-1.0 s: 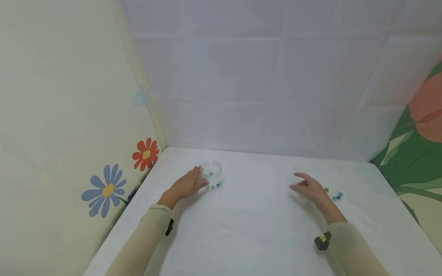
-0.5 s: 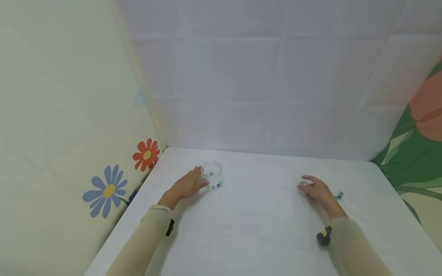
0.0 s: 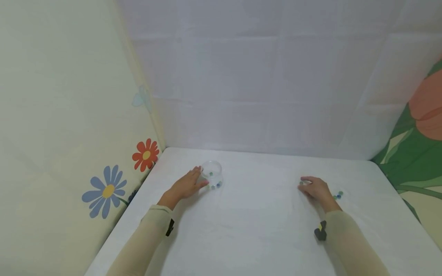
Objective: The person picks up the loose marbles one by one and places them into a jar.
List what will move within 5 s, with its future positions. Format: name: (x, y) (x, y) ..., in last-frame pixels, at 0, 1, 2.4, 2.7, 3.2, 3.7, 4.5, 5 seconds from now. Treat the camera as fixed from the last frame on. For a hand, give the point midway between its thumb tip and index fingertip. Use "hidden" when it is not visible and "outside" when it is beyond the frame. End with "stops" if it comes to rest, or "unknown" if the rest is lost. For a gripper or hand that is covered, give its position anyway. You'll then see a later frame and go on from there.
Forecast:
pale green glass marble: (301, 182) (300, 184) (270, 178) (263, 176) (250, 174) (239, 172) (220, 168) (217, 166)
right hand: (295, 183) (294, 185) (261, 179) (254, 178) (241, 176) (229, 173) (211, 169) (208, 168)

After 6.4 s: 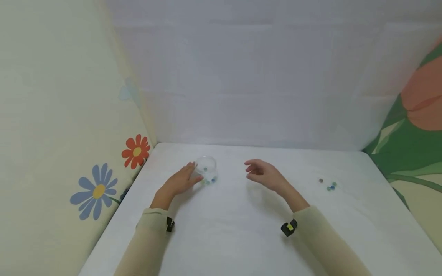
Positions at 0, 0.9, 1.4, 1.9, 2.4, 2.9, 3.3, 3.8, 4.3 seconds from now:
right hand: (238, 170) (287, 175) (313, 177) (327, 184) stops

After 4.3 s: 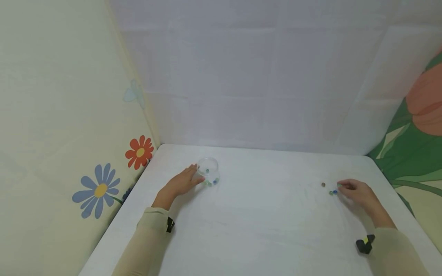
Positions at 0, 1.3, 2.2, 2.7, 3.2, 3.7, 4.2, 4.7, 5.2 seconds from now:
teal green glass marble: (339, 186) (324, 185) (312, 180) (303, 178) (291, 174) (278, 172) (264, 170) (249, 167) (237, 165)
right hand: (332, 186) (317, 184) (303, 180) (294, 178) (283, 175) (270, 172) (256, 171) (241, 168) (228, 166)

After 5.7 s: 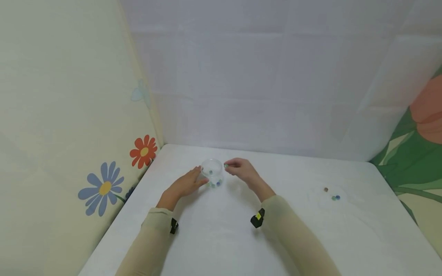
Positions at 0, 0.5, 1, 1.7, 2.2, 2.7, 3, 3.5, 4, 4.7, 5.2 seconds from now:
right hand: (217, 167) (209, 166) (209, 166) (227, 168) (249, 170) (273, 174) (289, 179) (317, 186) (329, 192) (329, 197) (331, 197)

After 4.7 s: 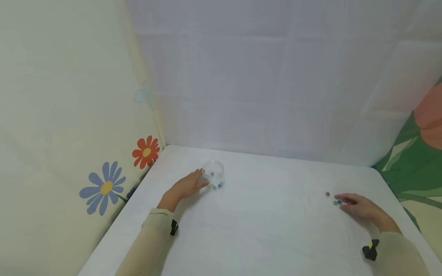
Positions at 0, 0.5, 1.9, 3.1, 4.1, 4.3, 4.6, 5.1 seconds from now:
blue glass marble: (340, 202) (340, 202) (324, 186) (289, 180) (254, 174) (249, 174) (241, 171) (227, 168)
right hand: (330, 202) (333, 202) (315, 186) (282, 181) (246, 176) (241, 175) (232, 173) (217, 169)

